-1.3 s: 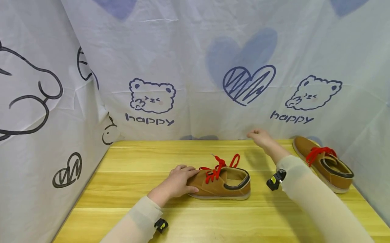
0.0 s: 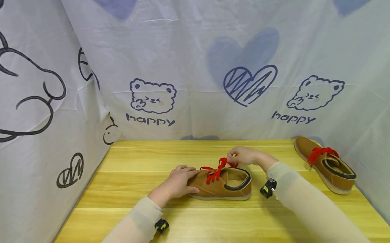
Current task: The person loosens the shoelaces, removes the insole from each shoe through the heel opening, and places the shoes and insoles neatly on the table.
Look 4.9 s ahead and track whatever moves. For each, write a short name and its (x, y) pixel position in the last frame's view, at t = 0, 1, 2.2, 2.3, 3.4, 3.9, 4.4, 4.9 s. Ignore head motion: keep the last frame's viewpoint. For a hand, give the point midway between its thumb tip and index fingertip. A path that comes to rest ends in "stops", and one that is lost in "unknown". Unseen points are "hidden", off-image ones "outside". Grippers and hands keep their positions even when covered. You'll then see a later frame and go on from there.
left hand: (199, 177) (198, 177) (198, 176) (198, 176) (197, 167) (193, 164) (196, 172) (199, 168)
right hand: (226, 160) (229, 143) (233, 166) (233, 167) (237, 178) (232, 168) (228, 170) (228, 176)

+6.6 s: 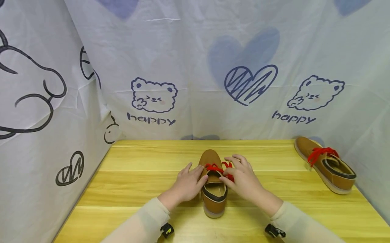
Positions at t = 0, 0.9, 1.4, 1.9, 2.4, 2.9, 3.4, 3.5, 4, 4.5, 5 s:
left hand: (204, 168) (205, 171) (199, 171) (196, 173) (203, 170) (204, 167) (198, 166) (197, 166) (193, 167) (195, 166) (200, 168)
right hand: (219, 175) (221, 173) (228, 173) (231, 174) (225, 172) (222, 167) (227, 166) (228, 167) (232, 167) (231, 167) (227, 168)

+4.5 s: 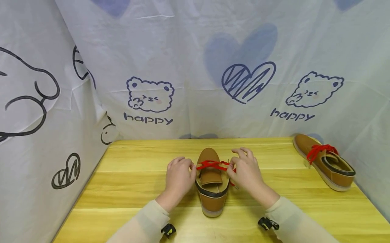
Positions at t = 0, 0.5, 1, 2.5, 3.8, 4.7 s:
left hand: (193, 166) (198, 167) (196, 158) (201, 151) (199, 154) (194, 160)
right hand: (229, 166) (225, 167) (224, 170) (227, 174) (237, 177) (239, 172)

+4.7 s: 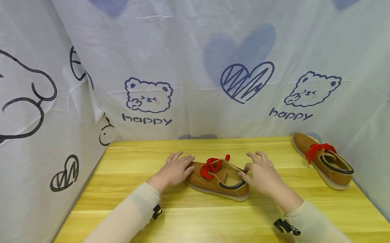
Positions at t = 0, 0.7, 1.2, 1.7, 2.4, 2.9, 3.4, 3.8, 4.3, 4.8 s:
tan insole: hidden hidden hidden hidden hidden hidden (229, 177) (229, 172) (229, 173) (239, 167)
right hand: (239, 172) (236, 168) (233, 165) (224, 170) (223, 173) (225, 173) (225, 167) (228, 162) (224, 164) (241, 157)

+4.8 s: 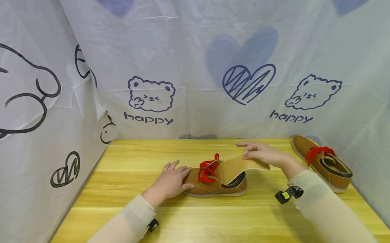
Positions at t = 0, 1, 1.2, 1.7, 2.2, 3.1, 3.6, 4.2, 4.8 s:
tan insole: (239, 167) (244, 172) (248, 173) (263, 171) (269, 163) (260, 161) (254, 165) stops
right hand: (241, 157) (237, 164) (239, 163) (255, 162) (261, 155) (259, 154) (252, 157) stops

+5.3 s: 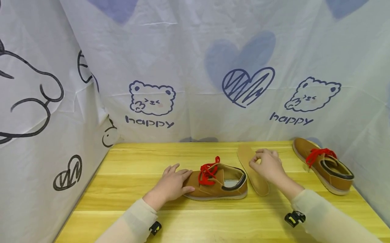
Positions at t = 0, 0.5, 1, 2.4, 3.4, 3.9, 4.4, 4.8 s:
brown shoe with red laces: (215, 185) (215, 184) (215, 184) (213, 184) (213, 183) (210, 184) (204, 182) (204, 182)
right hand: (247, 162) (240, 168) (239, 171) (231, 172) (226, 173) (220, 176) (213, 179) (215, 179)

